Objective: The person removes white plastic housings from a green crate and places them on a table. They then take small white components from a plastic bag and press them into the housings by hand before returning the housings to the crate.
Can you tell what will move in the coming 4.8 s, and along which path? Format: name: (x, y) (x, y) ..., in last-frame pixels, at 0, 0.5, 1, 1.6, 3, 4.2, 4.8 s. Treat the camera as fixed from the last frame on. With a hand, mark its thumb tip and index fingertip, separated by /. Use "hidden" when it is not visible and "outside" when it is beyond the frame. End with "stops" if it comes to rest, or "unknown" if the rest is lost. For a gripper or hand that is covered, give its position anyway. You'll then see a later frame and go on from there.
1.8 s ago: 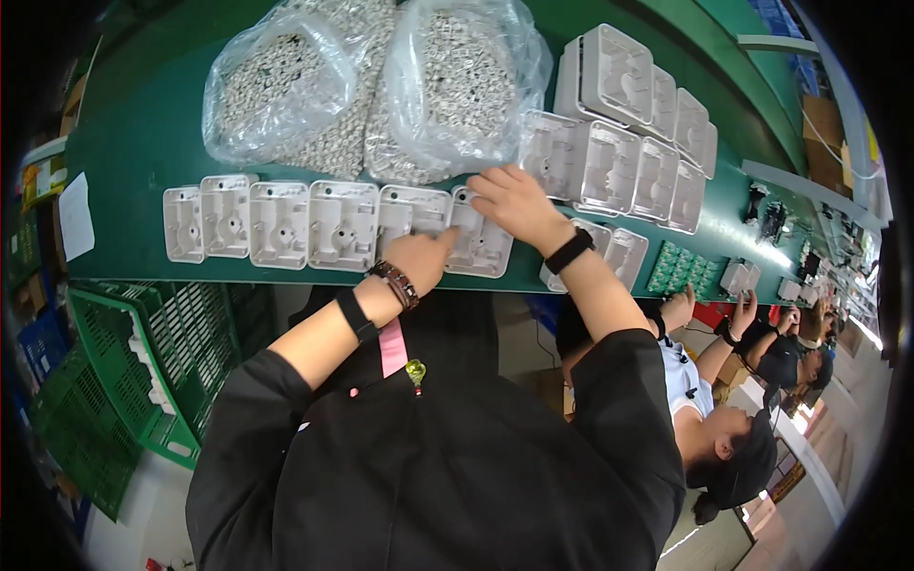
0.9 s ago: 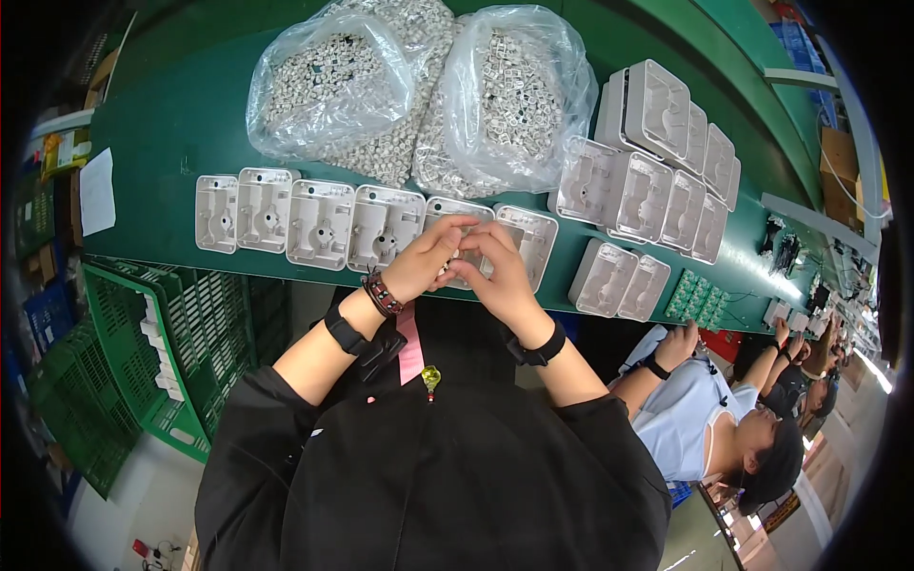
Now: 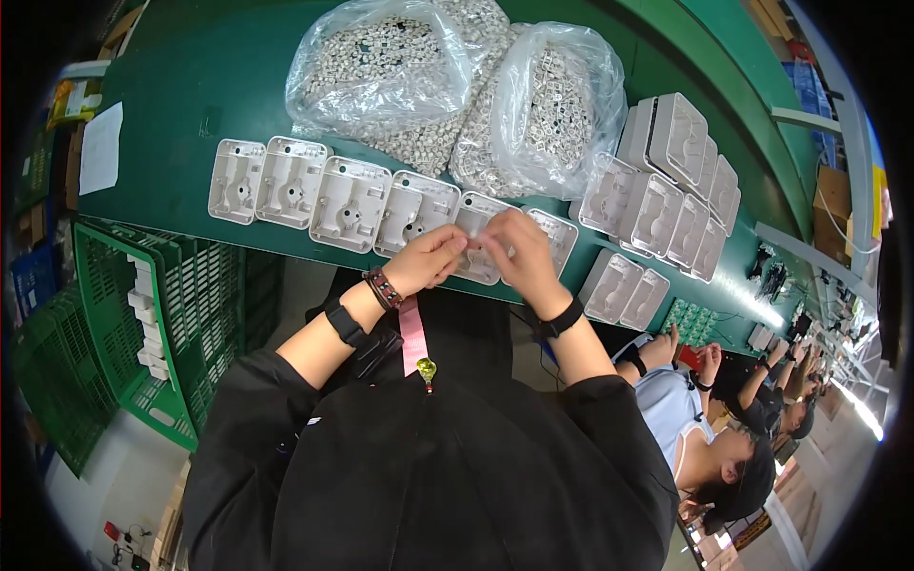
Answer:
handful of small white components: hidden hidden (412, 240) hidden (305, 206) hidden (260, 204)
left hand: (461, 245)/(470, 245) (450, 254)/(454, 232) (413, 198)/(445, 200) (377, 202)/(384, 215) (325, 222)/(331, 167) (286, 196)/(281, 179) (258, 169)/(278, 171)
right hand: (487, 240)/(490, 232) (482, 207)/(481, 204) (437, 222)/(432, 212) (382, 223)/(388, 214) (311, 216)/(319, 199) (314, 162)/(314, 160) (285, 181)/(273, 174)

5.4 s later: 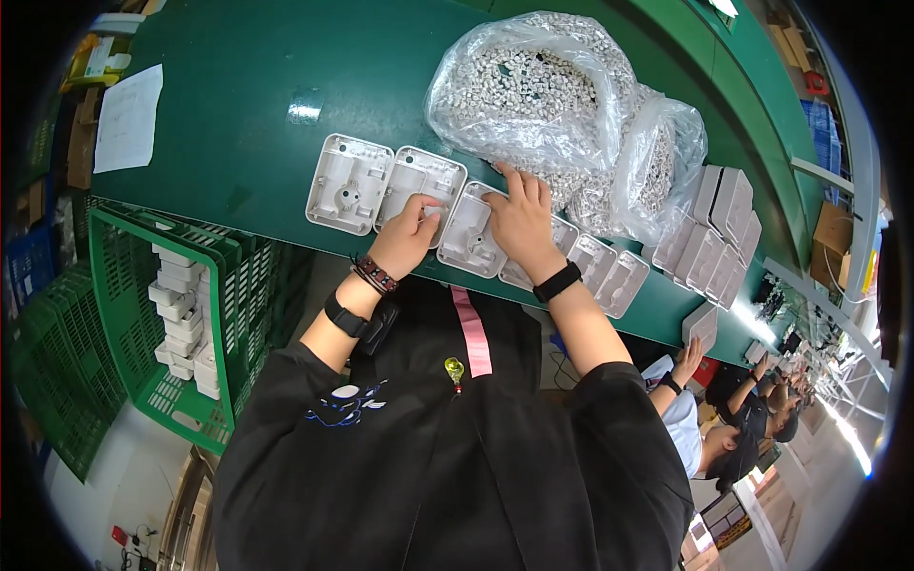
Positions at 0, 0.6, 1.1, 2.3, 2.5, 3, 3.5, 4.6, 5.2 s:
handful of small white components: (425, 237) (419, 243) hidden hidden hidden hidden (326, 190) hidden hidden
left hand: (431, 219)/(435, 205) (420, 241)/(433, 200) (414, 250)/(416, 216) (378, 199)/(369, 194) (369, 201)/(359, 186) (366, 204)/(357, 188) (291, 149)/(342, 137) (357, 223)/(362, 222) (294, 175)/(289, 159)
right hand: (500, 209)/(489, 196) (437, 238)/(425, 224) (482, 215)/(488, 198) (416, 183)/(412, 175) (408, 162)/(405, 157) (400, 160)/(394, 156) (347, 188)/(340, 169) (364, 219)/(363, 207) (317, 146)/(317, 141)

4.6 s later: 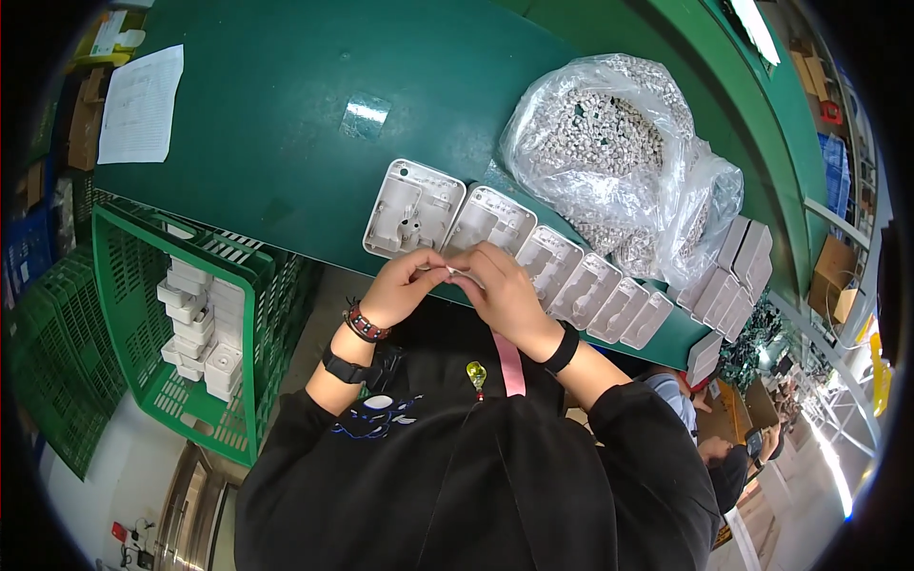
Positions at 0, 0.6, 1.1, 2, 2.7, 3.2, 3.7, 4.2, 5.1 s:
white plastic housing: (414, 211) (409, 225) (394, 217) (619, 312) (466, 225) (520, 266) (616, 314) stops
white plastic housing: (490, 228) (490, 228) (490, 228) (490, 228) (490, 228) (541, 263) (620, 306) stops
white plastic housing: (547, 266) (547, 266) (547, 266) (547, 266) (547, 266) (583, 291) (641, 319) stops
white plastic housing: (586, 290) (586, 290) (586, 290) (586, 290) (586, 290) (652, 337) (693, 347) stops
white plastic housing: (618, 310) (618, 310) (618, 310) (618, 310) (628, 312) (643, 322) (678, 335) (688, 338) (679, 339)
white plastic housing: (647, 320) (647, 320) (647, 320) (647, 320) (656, 324) (670, 335) (702, 343) (710, 352) (704, 346)
left hand: (443, 274)/(447, 272) (370, 211)/(364, 191) (363, 203)/(360, 185) (678, 378)/(697, 356) (461, 209)/(433, 175) (517, 237)/(499, 221) (618, 296)/(609, 288) (604, 292)/(592, 284) (609, 309)/(594, 292)
right hand: (460, 277)/(462, 268) (405, 185)/(403, 179) (414, 182)/(403, 178) (690, 316)/(684, 309) (645, 334)/(663, 330) (661, 348)/(678, 344) (698, 352)/(710, 350) (701, 355)/(714, 353) (723, 365)/(725, 365)

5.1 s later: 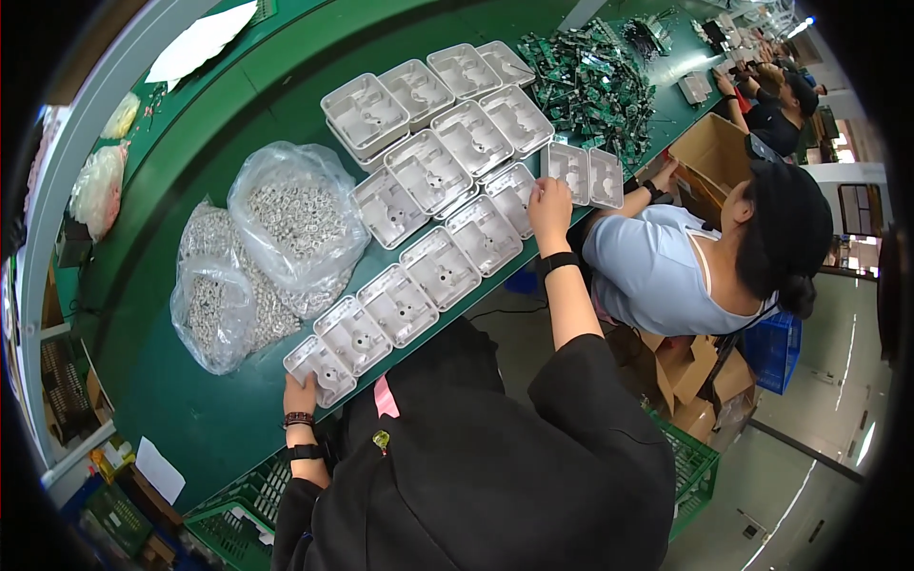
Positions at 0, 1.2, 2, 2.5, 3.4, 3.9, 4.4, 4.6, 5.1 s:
white plastic housing: (320, 371) (317, 372) (319, 377) (321, 377) (342, 358) (473, 157) (459, 146) stops
white plastic housing: (353, 337) (353, 337) (353, 337) (353, 337) (386, 316) (534, 124) (508, 114) (506, 124) (506, 124)
white plastic housing: (397, 304) (397, 312) (434, 77) (417, 81) stops
white plastic housing: (440, 268) (444, 274) (491, 53) (459, 55) (471, 60) stops
white plastic housing: (566, 173) (566, 173) (566, 173) (566, 173) (566, 173) (566, 173) (566, 173) (563, 169) (548, 191)
left hand: (310, 373)/(296, 375) (294, 378)/(284, 378) (295, 375)/(278, 372) (295, 383)/(282, 380) (318, 364)/(308, 360) (463, 226)/(448, 203) (474, 263)/(465, 258) (478, 237)/(462, 245) (464, 243)/(445, 244)
right hand: (534, 190)/(539, 185) (409, 307)/(413, 297) (449, 62)/(460, 51) (409, 81)/(418, 69) (355, 350)/(359, 345) (505, 137)/(514, 140) (505, 119)/(511, 121) (576, 139)/(584, 139) (583, 182)/(585, 179)

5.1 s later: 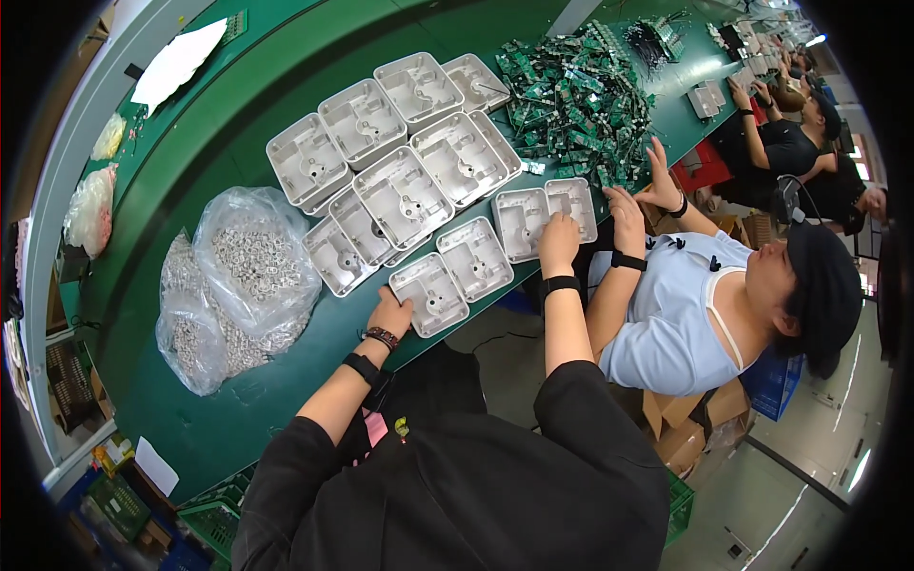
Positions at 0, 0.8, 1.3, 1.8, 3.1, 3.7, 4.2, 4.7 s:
white plastic housing: (428, 294) (386, 329) stops
white plastic housing: (523, 224) (493, 255) hidden hidden hidden hidden hidden (457, 271)
white plastic housing: (571, 208) (539, 210) hidden hidden hidden hidden hidden hidden
white plastic housing: hidden hidden (253, 496) (253, 496) (258, 510) (254, 516) outside (207, 570)
white plastic housing: hidden hidden (245, 507) (245, 507) (245, 507) (250, 515) outside (204, 563)
white plastic housing: hidden hidden (233, 510) (233, 510) (233, 510) (237, 513) outside (191, 552)
white plastic housing: hidden hidden hidden hidden (223, 520) (231, 523) outside (187, 562)
white plastic housing: hidden hidden hidden hidden (214, 521) (222, 525) outside (178, 567)
white plastic housing: hidden hidden outside (218, 546) (223, 522) (223, 522) hidden hidden
left hand: (408, 299)/(391, 297) (345, 355)/(337, 350) (262, 569)/(260, 565) (248, 548)/(253, 544) (241, 534)/(247, 528) (244, 535)/(246, 530) outside outside/(203, 570)
right hand: (549, 228)/(553, 224) (467, 262)/(481, 246) (274, 560)/(267, 559) (215, 542)/(206, 538) (218, 520)/(211, 507) (225, 525)/(216, 510) outside (188, 563)/(170, 548)

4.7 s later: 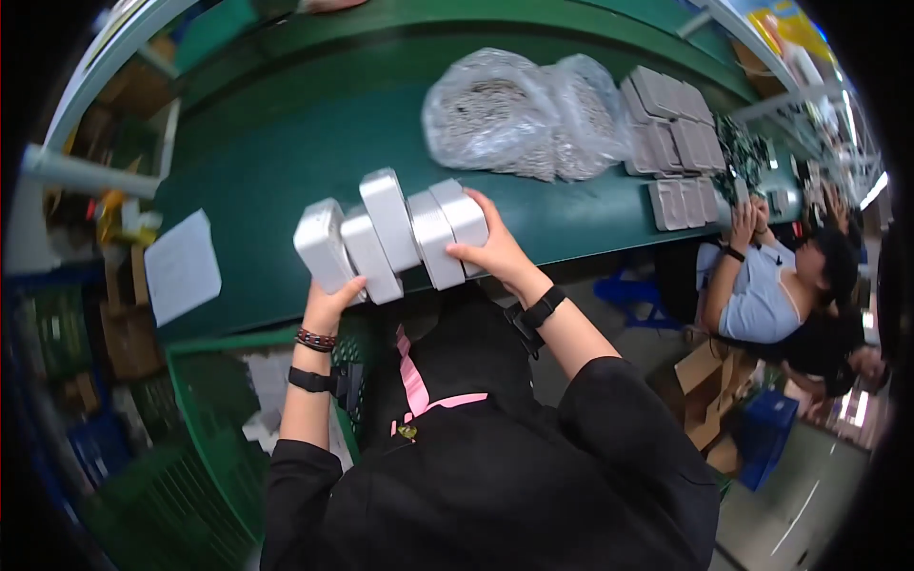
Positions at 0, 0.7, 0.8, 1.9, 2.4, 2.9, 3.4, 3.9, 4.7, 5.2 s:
white plastic housing: (324, 247) (665, 313) (659, 306) (654, 266) (654, 266) (654, 266) (667, 316) (688, 339) hidden hidden
white plastic housing: (370, 257) (686, 356) (686, 356) (654, 318) (691, 315) (689, 313) (674, 352) (702, 371) hidden hidden
white plastic housing: (390, 220) (681, 359) (681, 359) (681, 359) (699, 367) (702, 386) (702, 386) (702, 386) hidden hidden
white plastic housing: (434, 240) (707, 388) (707, 388) (705, 392) (718, 405) (709, 409) (705, 406) (706, 413) hidden hidden
white plastic housing: (461, 223) (723, 401) (721, 402) (743, 415) (743, 415) (739, 422) (735, 418) (732, 429) hidden hidden
white plastic housing: hidden hidden hidden hidden hidden hidden hidden hidden (370, 257) (337, 275)
left hand: (364, 281)/(350, 252) (689, 342)/(676, 317) (684, 333)/(669, 308) (651, 318)/(649, 296) (712, 386)/(719, 360) (692, 311)/(697, 288) (667, 330)/(663, 291) (685, 362)/(679, 334) (292, 354)/(291, 353) (303, 352)/(299, 352)
right hand: (448, 249)/(465, 191) (714, 408)/(721, 387) (712, 411)/(720, 389) (701, 400)/(722, 385) (706, 404)/(716, 393) (704, 416)/(724, 414) (695, 406)/(722, 410) (706, 416)/(729, 412) (358, 250)/(360, 236) (326, 267)/(322, 262)

